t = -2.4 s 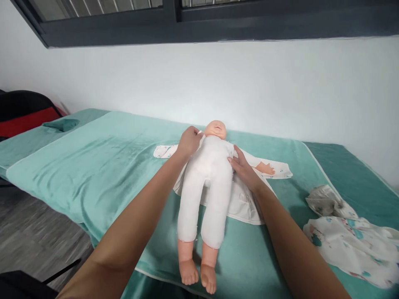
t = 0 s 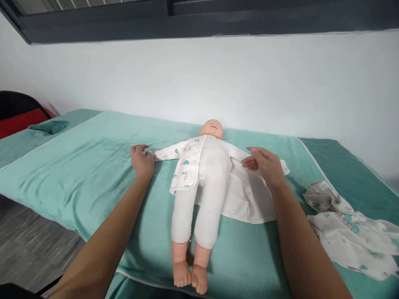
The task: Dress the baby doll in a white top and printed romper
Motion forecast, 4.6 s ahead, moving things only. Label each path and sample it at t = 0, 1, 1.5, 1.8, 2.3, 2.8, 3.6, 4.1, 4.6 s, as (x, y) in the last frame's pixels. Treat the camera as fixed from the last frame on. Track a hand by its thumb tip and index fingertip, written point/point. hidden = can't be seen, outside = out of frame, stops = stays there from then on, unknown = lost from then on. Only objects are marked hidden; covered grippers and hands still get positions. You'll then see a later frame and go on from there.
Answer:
left hand: (149, 153)/(151, 147) (251, 159)/(255, 155) (242, 151)/(248, 152) (244, 159)/(240, 157) (233, 153)/(235, 144) (223, 144)/(226, 138) (203, 146)/(208, 142) (179, 195)/(180, 181) (170, 197)/(175, 196)
right hand: (251, 149)/(247, 149) (300, 142)/(280, 141) (260, 155)/(265, 161) (279, 145)/(277, 154) (258, 149)/(249, 146) (214, 179)/(214, 164) (229, 203)/(225, 195) (228, 202)/(232, 202) (235, 204)/(234, 194)

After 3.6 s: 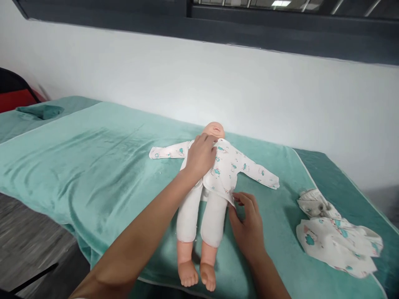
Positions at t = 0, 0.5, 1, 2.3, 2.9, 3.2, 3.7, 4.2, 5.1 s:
baby doll: (208, 179) (208, 179) (208, 179) (216, 172) (221, 165) stops
white printed long-sleeved baby top: (215, 166) (213, 167) (214, 170) (226, 164) (236, 157) (239, 159) (233, 160) (183, 159) (183, 159)
printed baby romper pants: (335, 234) (335, 234) (335, 234) (335, 234) (335, 234) (335, 234) (347, 237) (322, 235) (223, 204)
left hand: (211, 147)/(216, 144) (184, 194)/(185, 180) (176, 195)/(180, 194) (204, 154)/(200, 149) (204, 152)/(201, 150) (203, 155)/(199, 153) (199, 159)/(200, 156) (197, 178)/(200, 175) (209, 149)/(203, 145)
right hand: (233, 204)/(231, 196) (231, 203)/(235, 203) (239, 205)/(237, 196) (239, 163)/(243, 161) (243, 164)/(245, 160) (244, 178)/(250, 169) (304, 211)/(304, 200) (301, 206)/(300, 201) (210, 163)/(221, 152)

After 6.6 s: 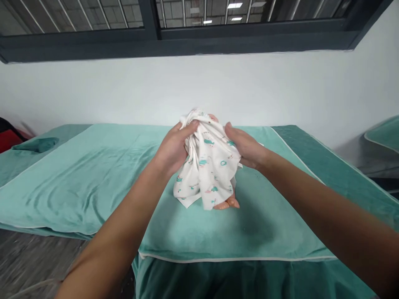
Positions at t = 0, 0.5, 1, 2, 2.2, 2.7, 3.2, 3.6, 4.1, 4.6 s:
printed baby romper pants: (207, 159) (212, 163) (209, 159) (215, 167) (216, 171) (233, 196) (232, 211) (232, 209) (230, 210) (227, 197)
left hand: (206, 121)/(206, 127) (220, 145)/(221, 143) (217, 160)/(217, 148) (214, 144)/(218, 142) (219, 149)/(222, 148) (238, 187)/(239, 191) (242, 204)/(239, 207) (237, 196)/(230, 200) (236, 197)/(230, 199) (229, 185)/(226, 187)
right hand: (220, 125)/(214, 140) (225, 110)/(209, 125) (218, 123)/(207, 127) (223, 140)/(211, 141) (228, 152)/(214, 154) (234, 194)/(225, 188) (236, 208)/(229, 198) (236, 204)/(229, 193) (237, 207)/(230, 195) (230, 191)/(229, 182)

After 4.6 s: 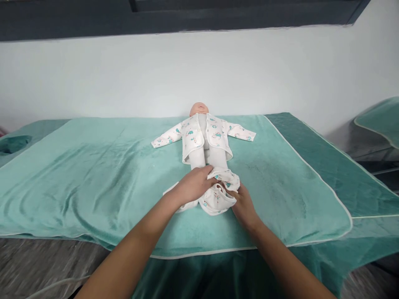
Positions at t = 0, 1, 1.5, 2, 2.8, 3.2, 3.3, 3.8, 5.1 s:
printed baby romper pants: (215, 191) (213, 172) (208, 168) (204, 166) (201, 162) (203, 169) (203, 171) (194, 166) (201, 185)
left hand: (218, 178)/(215, 180) (205, 165)/(208, 163) (207, 162)/(202, 159) (203, 149)/(199, 147) (203, 142)/(197, 145) (209, 155)/(207, 153) (211, 168)/(211, 163) (197, 140)/(191, 142) (202, 168)/(199, 171)
right hand: (219, 185)/(219, 175) (221, 175)/(219, 163) (232, 165)/(233, 158) (229, 158)/(227, 148) (214, 152)/(215, 158) (220, 146)/(219, 151) (221, 145)/(221, 151) (205, 166)/(211, 171) (234, 190)/(231, 180)

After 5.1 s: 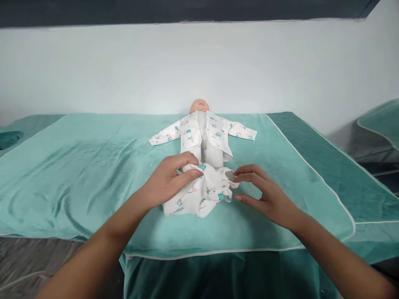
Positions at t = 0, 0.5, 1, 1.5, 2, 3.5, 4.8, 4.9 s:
printed baby romper pants: (199, 189) (204, 214) (196, 273) (189, 167) (181, 177) (194, 165) (197, 163) (193, 161)
left hand: (201, 171)/(198, 175) (218, 274)/(215, 261) (210, 231)/(201, 214) (159, 90)/(160, 115) (158, 130)/(145, 139) (181, 156)/(185, 160) (160, 163)/(165, 165) (159, 160)/(167, 160)
right hand: (235, 195)/(231, 183) (227, 235)/(220, 235) outside/(221, 262) (230, 129)/(210, 148) (231, 218)/(242, 207) (208, 152)/(210, 138) (237, 144)/(227, 140) (239, 144)/(227, 142)

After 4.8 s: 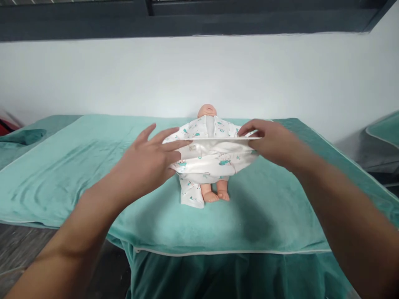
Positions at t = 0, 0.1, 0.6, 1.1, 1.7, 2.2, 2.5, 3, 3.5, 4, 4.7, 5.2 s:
printed baby romper pants: (207, 162) (204, 160) (217, 142) (201, 148) (204, 157) (196, 178) (199, 174) (196, 176) (194, 169) (199, 171) (205, 177) (220, 202)
left hand: (174, 160)/(179, 163) (174, 158)/(181, 158) (169, 127)/(176, 121) (170, 115)/(157, 116) (198, 164)/(193, 145) (192, 129)/(188, 131) (208, 154)/(208, 152) (199, 161)/(203, 162) (201, 149)/(201, 150) (199, 137)/(205, 136) (215, 154)/(215, 153) (222, 184)/(223, 191)
right hand: (244, 146)/(234, 143) (246, 146)/(234, 144) (261, 105)/(252, 105) (228, 137)/(206, 138) (191, 104)/(213, 128) (185, 152)/(194, 158) (198, 120)/(197, 135) (207, 131)/(198, 138) (201, 148)/(194, 152) (214, 150)/(198, 152) (222, 166)/(211, 163) (227, 194)/(223, 187)

